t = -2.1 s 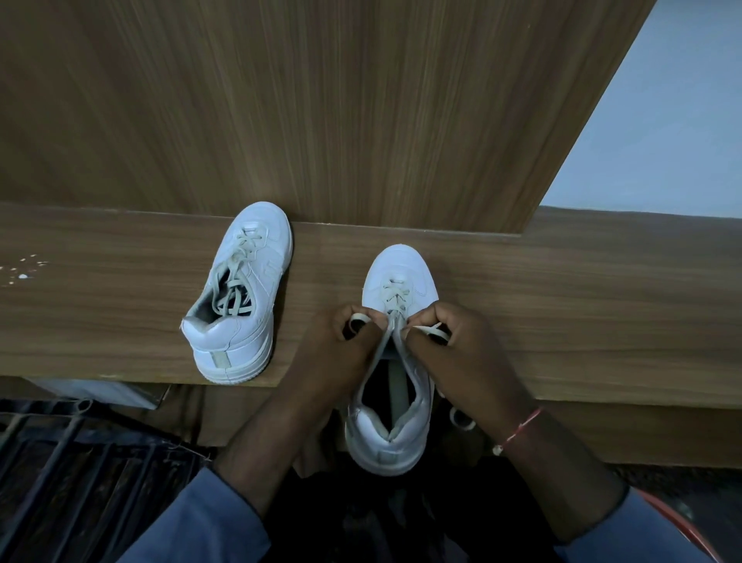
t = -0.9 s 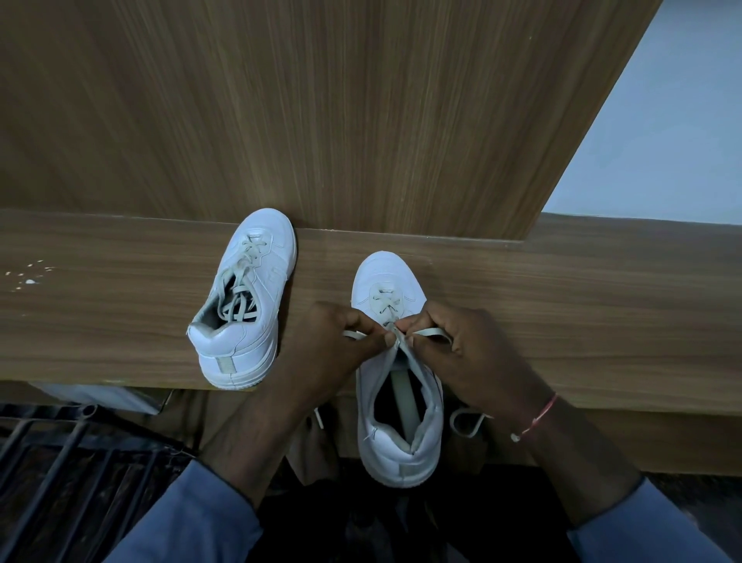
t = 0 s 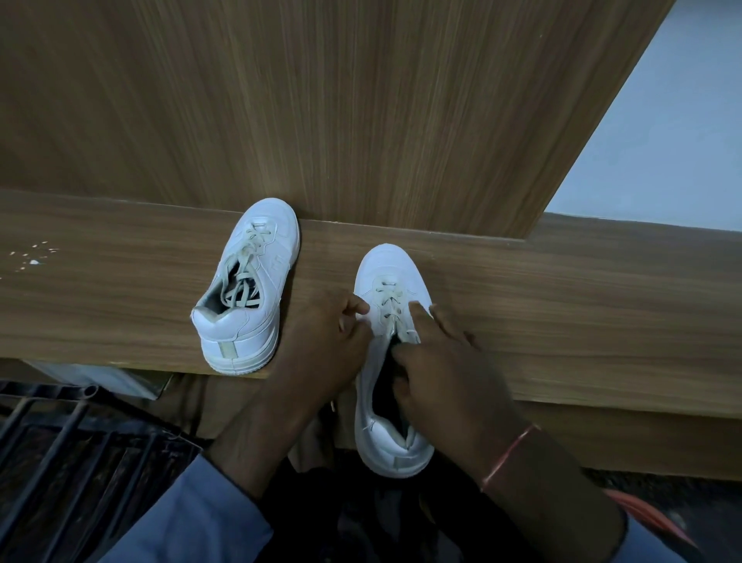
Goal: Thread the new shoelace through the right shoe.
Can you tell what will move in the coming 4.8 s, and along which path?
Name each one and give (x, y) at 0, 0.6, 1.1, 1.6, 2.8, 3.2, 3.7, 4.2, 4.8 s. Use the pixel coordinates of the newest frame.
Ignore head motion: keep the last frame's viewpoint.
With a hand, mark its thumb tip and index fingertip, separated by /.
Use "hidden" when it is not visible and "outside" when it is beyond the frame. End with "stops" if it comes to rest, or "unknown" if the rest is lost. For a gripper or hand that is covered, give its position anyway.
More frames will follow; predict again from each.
white sneaker: (388, 352) (389, 346) (389, 360) (397, 355) (408, 356) (401, 343) (405, 351) (434, 425) (425, 376)
white shoelace: (392, 309) (390, 308) (392, 307) (401, 306) (405, 308) (397, 299) (400, 305) (459, 354) (578, 367)
left hand: (366, 315)/(369, 309) (382, 351)/(382, 333) (386, 346)/(400, 300) (394, 333)/(398, 311) (405, 325)/(403, 316) (390, 306)/(387, 314) (379, 298)/(377, 323) (457, 379)/(449, 414) (401, 343)/(405, 342)
right hand: (393, 362)/(386, 351) (399, 341)/(394, 351) (391, 341)/(388, 338) (405, 347)/(398, 320) (413, 328)/(418, 329) (414, 309)/(412, 306) (432, 310)/(439, 334) (420, 280)/(412, 308) outside

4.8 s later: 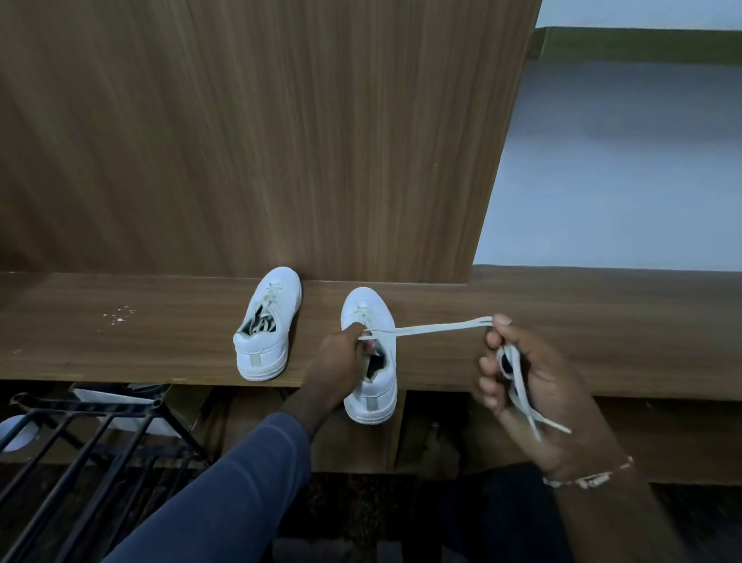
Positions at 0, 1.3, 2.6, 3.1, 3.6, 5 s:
white sneaker: (372, 354) (383, 342) (364, 348) (367, 346) (367, 343) (359, 351)
white shoelace: (435, 329) (456, 387) (366, 328) (367, 347) (368, 336) (386, 328)
left hand: (361, 341)/(365, 342) (462, 384)/(489, 358) (350, 328)/(348, 335) (358, 338)/(359, 346) (356, 331)/(354, 346) (374, 332)/(379, 337)
right hand: (489, 319)/(486, 346) (461, 360)/(462, 389) (360, 344)/(381, 350) (373, 321)/(380, 334) (377, 321)/(378, 334) (399, 316)/(396, 339)

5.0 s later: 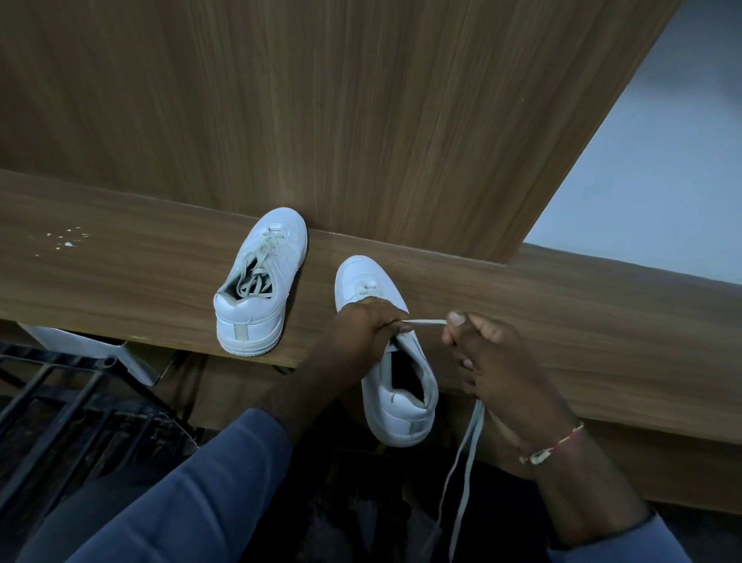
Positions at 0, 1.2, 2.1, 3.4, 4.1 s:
white shoelace: (425, 322) (413, 336) (413, 293) (391, 316) (397, 319)
left hand: (404, 321)/(408, 327) (398, 327)/(412, 326) (345, 288)/(351, 281) (371, 312)/(394, 321) (390, 329)/(403, 334)
right hand: (452, 312)/(447, 347) (419, 339)/(421, 370) (467, 291)/(461, 324) (394, 315)/(398, 361) (402, 285)/(422, 331)

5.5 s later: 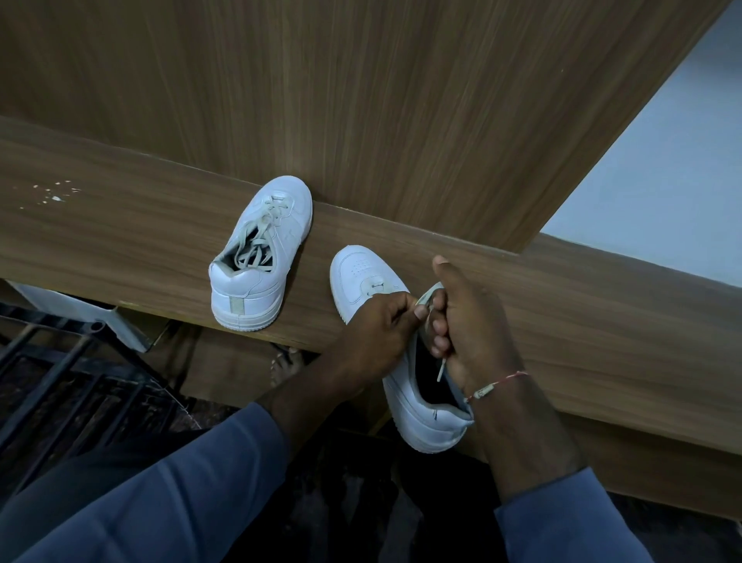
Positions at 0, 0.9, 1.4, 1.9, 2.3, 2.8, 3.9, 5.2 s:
white sneaker: (400, 352) (406, 351) (401, 347) (403, 344) (403, 342) (408, 337) (404, 332) (396, 321)
white sneaker: (260, 253) (260, 253) (260, 253) (260, 253) (260, 253) (260, 253) (260, 253) (310, 277)
white shoelace: (427, 296) (435, 318) (429, 334) (430, 341) (394, 303) (408, 318) (403, 305) (404, 287)
left hand: (429, 301)/(430, 329) (417, 316)/(414, 325) (419, 334)/(424, 336) (420, 343)/(422, 353) (410, 342)/(428, 351) (410, 329)/(397, 313) (410, 339)/(388, 316) (295, 286)/(289, 261)
right hand: (436, 257)/(437, 304) (447, 286)/(444, 284) (447, 340)/(421, 341) (436, 346)/(430, 369) (440, 344)/(429, 343) (414, 358)/(410, 333) (413, 343)/(408, 341) (428, 307)/(422, 281)

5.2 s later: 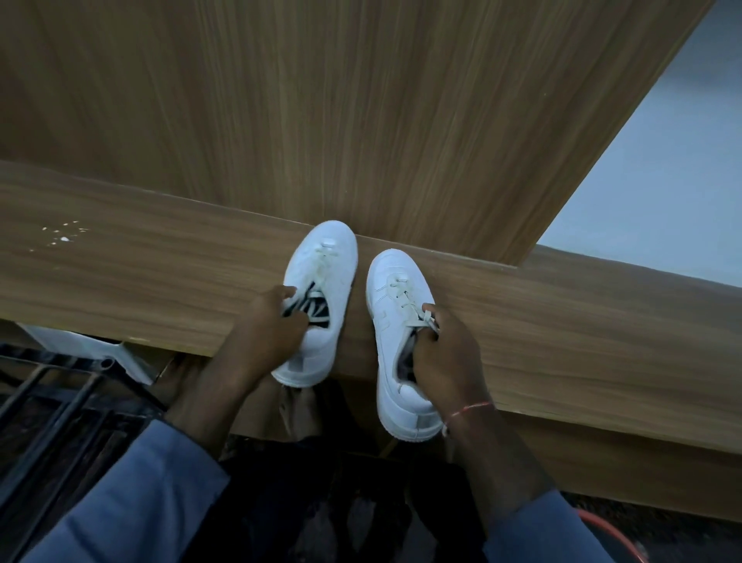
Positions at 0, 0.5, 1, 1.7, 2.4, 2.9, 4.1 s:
white sneaker: (402, 342) (397, 313) (403, 302) (410, 301) (217, 324) outside outside
white sneaker: (315, 302) (334, 303) (341, 294) (340, 297) (155, 417) outside outside
white shoelace: (408, 308) (400, 296) (406, 280) (409, 282) (208, 293) outside outside
left hand: (301, 312)/(294, 287) (347, 368)/(340, 312) (352, 359)/(338, 305) (350, 368)/(330, 300) (157, 364)/(167, 413) outside outside
right hand: (432, 326)/(425, 300) (380, 332)/(403, 281) (388, 349)/(400, 305) (363, 363)/(340, 316) (247, 471)/(239, 369) outside outside

